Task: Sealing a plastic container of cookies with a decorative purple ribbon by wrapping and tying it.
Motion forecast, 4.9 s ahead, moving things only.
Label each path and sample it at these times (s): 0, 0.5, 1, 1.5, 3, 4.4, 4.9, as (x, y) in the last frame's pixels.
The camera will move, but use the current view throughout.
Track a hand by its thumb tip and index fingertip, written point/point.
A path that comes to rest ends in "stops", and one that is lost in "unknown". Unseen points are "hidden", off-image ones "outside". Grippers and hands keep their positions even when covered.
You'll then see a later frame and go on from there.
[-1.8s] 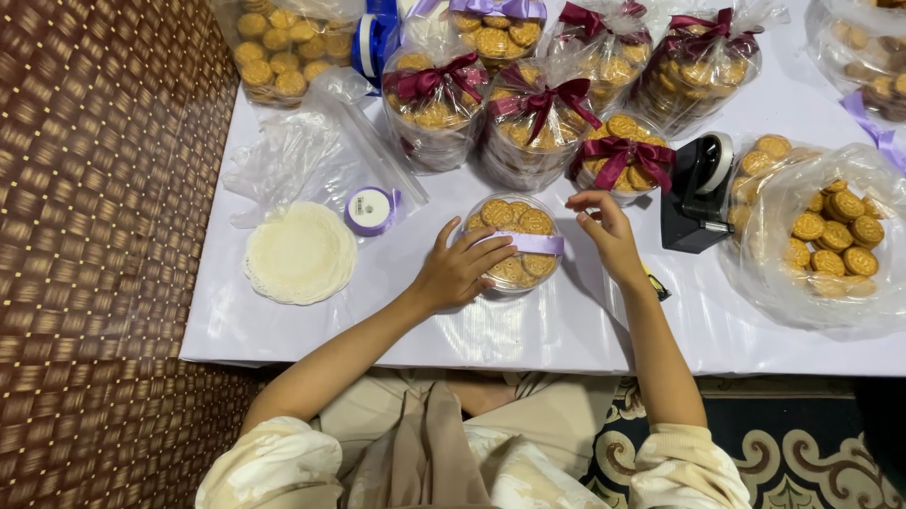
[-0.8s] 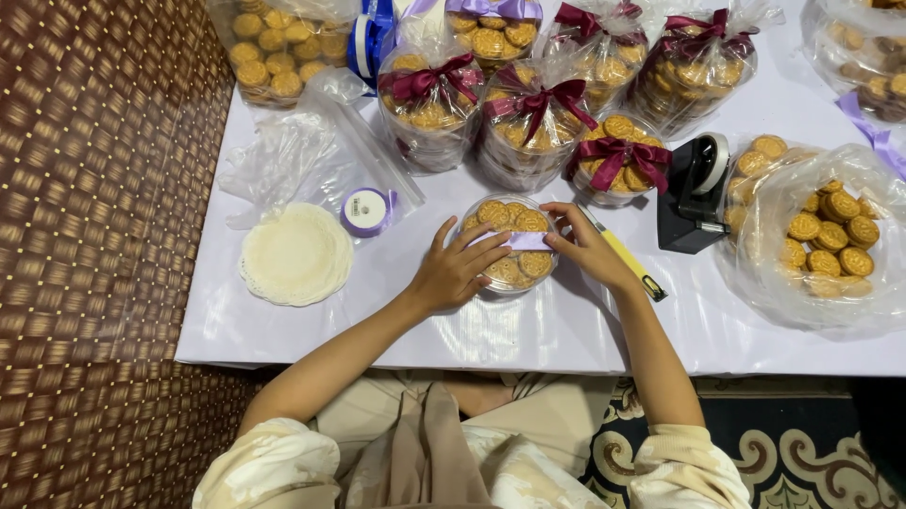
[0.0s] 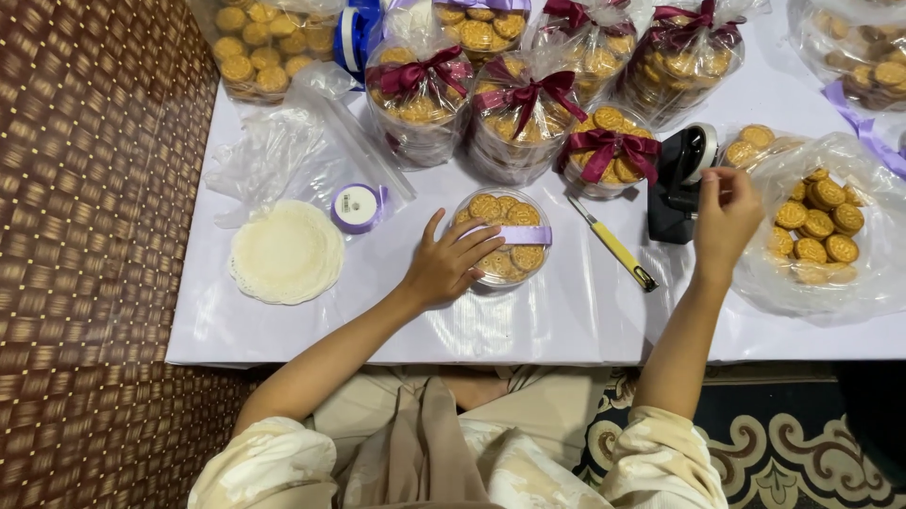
right hand: (707, 174)/(706, 174) (698, 191)/(702, 206) (705, 217)/(708, 229) (693, 234)/(698, 248) (517, 227)/(500, 231) (499, 240)/(500, 232) (496, 239)/(502, 209)

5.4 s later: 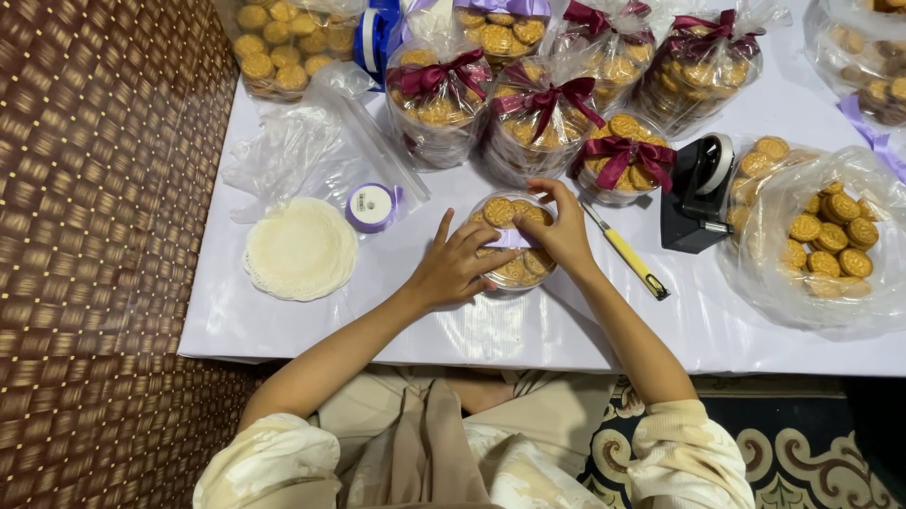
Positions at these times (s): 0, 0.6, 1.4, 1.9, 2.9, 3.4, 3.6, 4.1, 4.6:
purple ribbon spool: (371, 206) (371, 206) (385, 187) (456, 193) (501, 196) (487, 185) (475, 183) (458, 196) (463, 210)
left hand: (499, 292)/(517, 253) (420, 201)/(407, 166) (411, 204)/(382, 157) (472, 229)/(469, 160) (540, 186)/(536, 153) (488, 174)/(497, 135) (473, 181)/(488, 152) (454, 195)/(472, 162) (447, 206)/(468, 172)
right hand: (514, 222)/(529, 183) (548, 199)/(541, 183) (558, 190)/(550, 180) (529, 187)/(519, 174) (537, 179)/(550, 166) (623, 163)/(638, 158) (621, 161)/(638, 154) (625, 155)/(639, 147) (648, 133)/(658, 117)

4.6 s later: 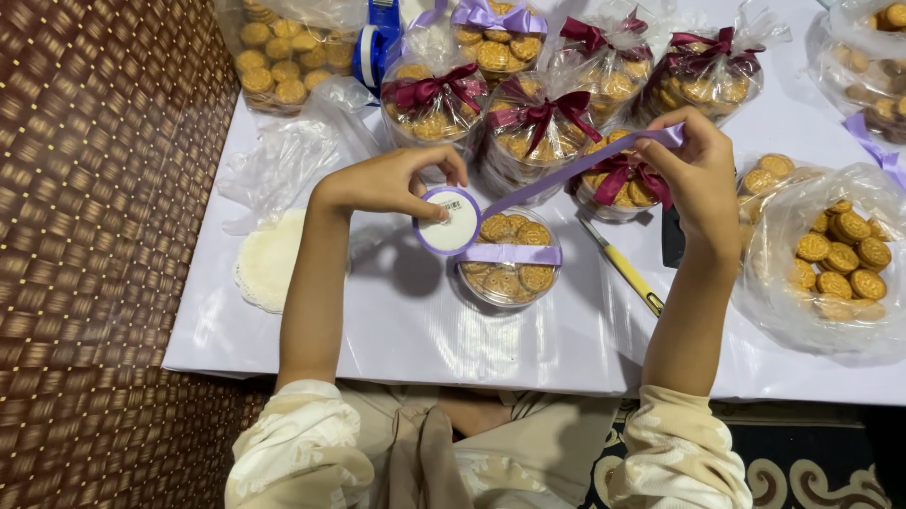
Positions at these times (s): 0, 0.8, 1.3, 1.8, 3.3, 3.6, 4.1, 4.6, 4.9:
purple ribbon spool: (447, 221) (442, 192) (401, 141) (475, 173) (448, 161) (487, 175) (496, 172) (473, 159) (453, 115)
yellow utility knife: (623, 266) (623, 266) (623, 266) (623, 266) (623, 266) (623, 266) (645, 269) (689, 277) (715, 189)
left hand: (438, 218)/(460, 184) (442, 189)/(465, 169) (393, 134)/(414, 103) (475, 160)/(496, 138) (432, 156)/(477, 144) (471, 239)/(517, 152) (501, 208)/(515, 143) (473, 143)/(476, 154) (445, 122)/(437, 107)
right hand: (639, 146)/(649, 130) (682, 129)/(691, 115) (739, 124)/(751, 114) (527, 216)/(542, 135) (633, 198)/(629, 160) (647, 235)/(648, 230) (646, 281)/(645, 268) (727, 284)/(707, 295) (698, 196)/(708, 191)

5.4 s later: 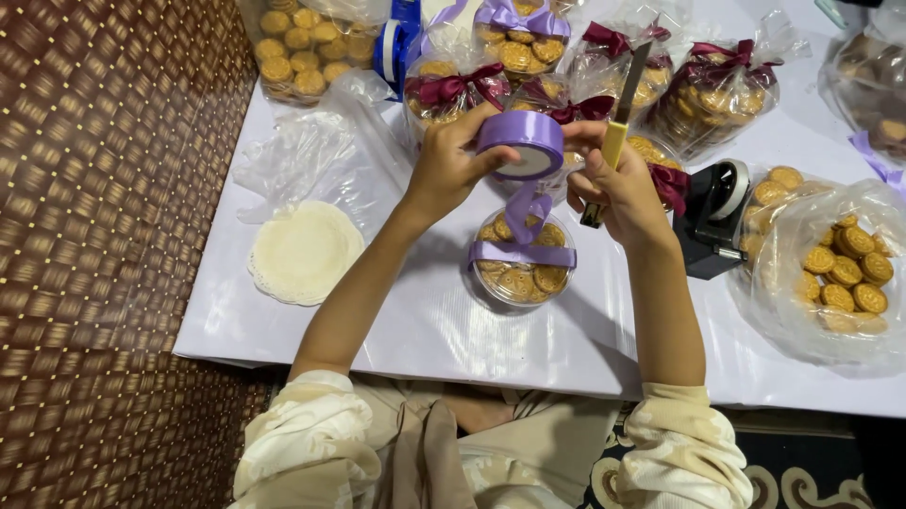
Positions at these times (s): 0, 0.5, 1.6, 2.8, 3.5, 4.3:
purple ribbon spool: (520, 146) (501, 123) (471, 136) (529, 192) (477, 148) (494, 164)
yellow utility knife: (616, 139) (616, 157) (683, 159) (594, 162) (645, 147) (576, 204)
left hand: (528, 160)/(510, 133) (493, 122)/(497, 101) (475, 114)/(463, 128) (542, 188)/(544, 172) (468, 113)/(469, 116) (501, 145)/(500, 121)
right hand: (596, 149)/(568, 126) (582, 196)/(574, 177) (677, 147)/(648, 125) (562, 226)/(577, 168) (618, 172)/(618, 145) (578, 223)/(574, 201)

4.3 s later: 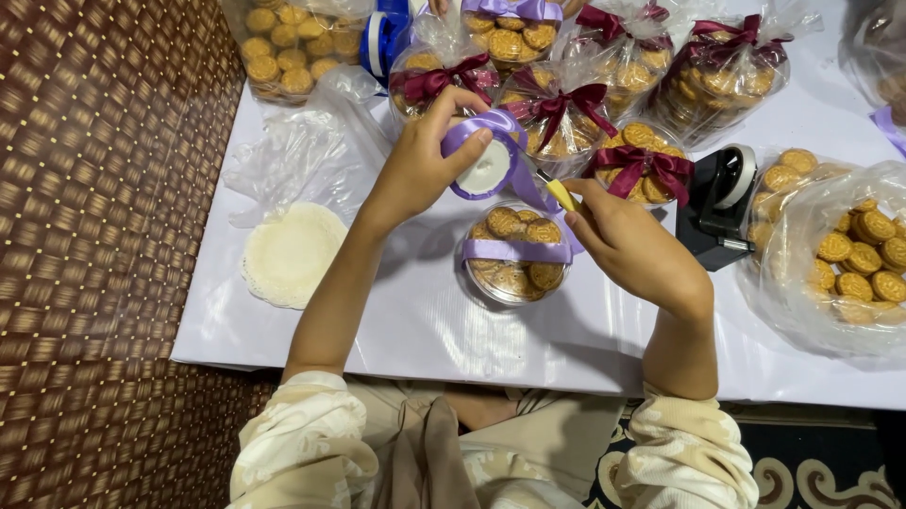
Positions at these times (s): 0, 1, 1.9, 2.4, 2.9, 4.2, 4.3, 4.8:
purple ribbon spool: (480, 158) (500, 172) (518, 179) (508, 186) (502, 203) (509, 194) stops
yellow utility knife: (562, 197) (577, 176) (572, 170) (572, 183) (567, 191) (606, 172) stops
left hand: (486, 139)/(485, 114) (506, 145)/(496, 127) (491, 124)/(532, 142) (496, 149)/(532, 114) (504, 169)/(561, 142) (511, 161)/(536, 138) (510, 160)/(522, 140) (507, 159)/(532, 133)
right hand: (568, 216)/(565, 193) (578, 204)/(586, 162) (574, 204)/(579, 164) (582, 208)/(598, 161) (581, 221)/(556, 175) (605, 185)/(610, 144) stops

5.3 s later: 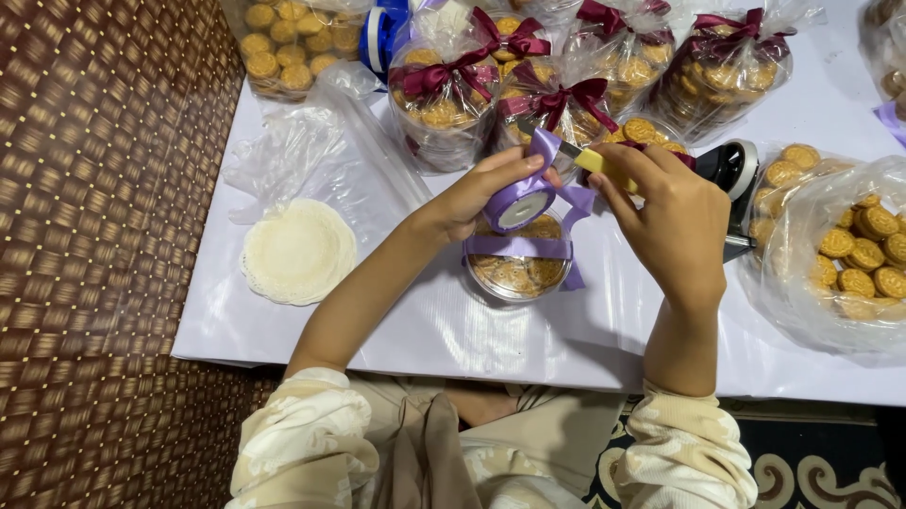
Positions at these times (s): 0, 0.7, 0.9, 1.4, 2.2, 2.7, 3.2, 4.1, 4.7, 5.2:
purple ribbon spool: (520, 201) (507, 192) (502, 191) (509, 200) (517, 200) (521, 212) (415, 147) (390, 192) (369, 209) (369, 209)
yellow utility knife: (593, 163) (583, 149) (575, 146) (716, 129) (628, 240) (631, 245) (637, 254) stops
cut length of purple ribbon: hidden hidden hidden (560, 221) (568, 235) (569, 219) (594, 211) (605, 211) (581, 209) (570, 195)
left hand: (535, 162)/(553, 170) (529, 160)/(544, 157) (529, 161)/(542, 159) (546, 181)/(550, 190) (545, 185)/(553, 190) (551, 179)/(555, 187) (431, 137)/(438, 114) (428, 171)/(408, 141) (573, 168)/(591, 126) (521, 122)/(532, 88)
right hand: (599, 175)/(607, 145) (581, 160)/(599, 146) (563, 151)/(597, 146) (694, 126)/(721, 137) (622, 248)/(645, 242) (568, 217)/(581, 188) (633, 166)/(630, 161) (622, 168)/(618, 159) (590, 169)/(589, 158) (560, 191)/(556, 175)

